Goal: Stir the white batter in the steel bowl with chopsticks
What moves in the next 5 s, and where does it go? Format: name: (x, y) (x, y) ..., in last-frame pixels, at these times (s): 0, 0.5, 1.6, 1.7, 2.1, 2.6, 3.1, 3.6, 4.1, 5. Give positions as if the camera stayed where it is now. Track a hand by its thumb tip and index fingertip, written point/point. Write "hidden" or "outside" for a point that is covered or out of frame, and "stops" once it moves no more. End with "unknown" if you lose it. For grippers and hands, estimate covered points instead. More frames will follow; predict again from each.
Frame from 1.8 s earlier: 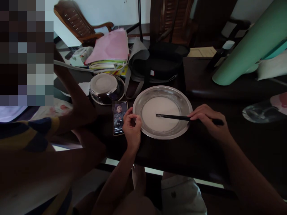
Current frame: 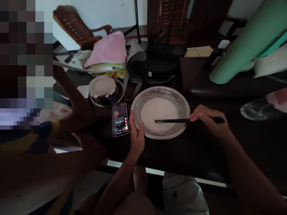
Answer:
pair of black chopsticks: (189, 121) (193, 115) (196, 117) (189, 120) (188, 119) (192, 116) (193, 119) (190, 113) (196, 118) (191, 114)
left hand: (142, 121)/(134, 109) (141, 121)/(134, 110) (141, 122)/(133, 109) (141, 122)/(132, 109) (139, 121)/(133, 108) (132, 116)/(130, 108) (137, 120)/(132, 107) (138, 122)/(135, 109) stops

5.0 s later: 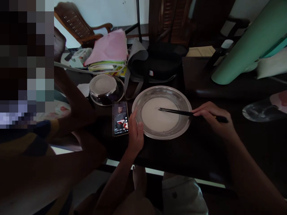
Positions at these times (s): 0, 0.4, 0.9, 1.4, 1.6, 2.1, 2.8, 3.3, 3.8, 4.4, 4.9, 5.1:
pair of black chopsticks: (193, 114) (198, 115) (189, 118) (195, 114) (190, 119) (196, 115) (198, 114) (197, 119) (190, 116) (192, 119) (193, 115) (191, 119)

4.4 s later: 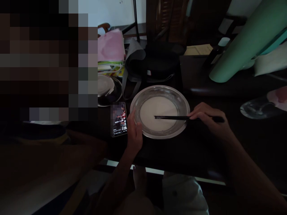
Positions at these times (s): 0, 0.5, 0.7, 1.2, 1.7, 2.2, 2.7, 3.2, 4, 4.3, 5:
pair of black chopsticks: (189, 118) (190, 114) (189, 118) (192, 114) (194, 119) (188, 115) (195, 117) (186, 117) (192, 114) stops

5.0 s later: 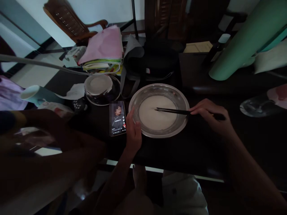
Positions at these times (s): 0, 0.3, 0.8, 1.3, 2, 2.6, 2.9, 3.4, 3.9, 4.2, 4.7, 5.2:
pair of black chopsticks: (191, 113) (186, 113) (197, 115) (187, 115) (188, 117) (194, 118) (197, 116) (189, 114) (197, 116) (200, 114) (189, 117) (197, 113)
right hand: (196, 111)/(191, 117) (194, 112)/(189, 117) (200, 108)/(194, 117) (196, 111)/(191, 118) (196, 112)/(191, 120) (199, 110)/(193, 119) (200, 109)/(194, 118) (196, 112)/(191, 118) (199, 109)/(194, 117) (202, 106)/(196, 115) (197, 112)/(193, 119) (200, 109)/(195, 116)

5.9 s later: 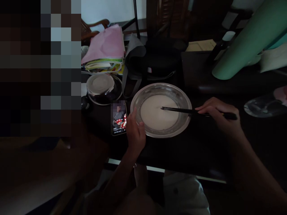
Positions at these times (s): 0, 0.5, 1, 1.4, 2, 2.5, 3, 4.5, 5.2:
pair of black chopsticks: (199, 112) (196, 117) (196, 112) (202, 114) (194, 113) (199, 116) (192, 112) (202, 115) (200, 116)

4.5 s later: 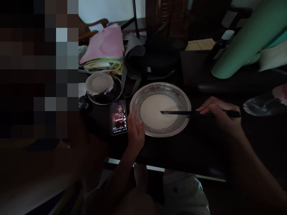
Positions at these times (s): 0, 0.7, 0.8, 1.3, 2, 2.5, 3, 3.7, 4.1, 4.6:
pair of black chopsticks: (200, 113) (198, 115) (190, 114) (199, 112) (202, 114) (189, 115) (201, 112) (194, 113) (193, 114) (202, 113)
right hand: (203, 106)/(197, 114) (202, 107)/(196, 115) (198, 109)/(193, 116) (202, 106)/(196, 114) (204, 106)/(197, 115) (198, 110)/(193, 117) (203, 106)/(197, 114) (198, 109)/(194, 117) (201, 109)/(196, 116) (204, 105)/(198, 114)

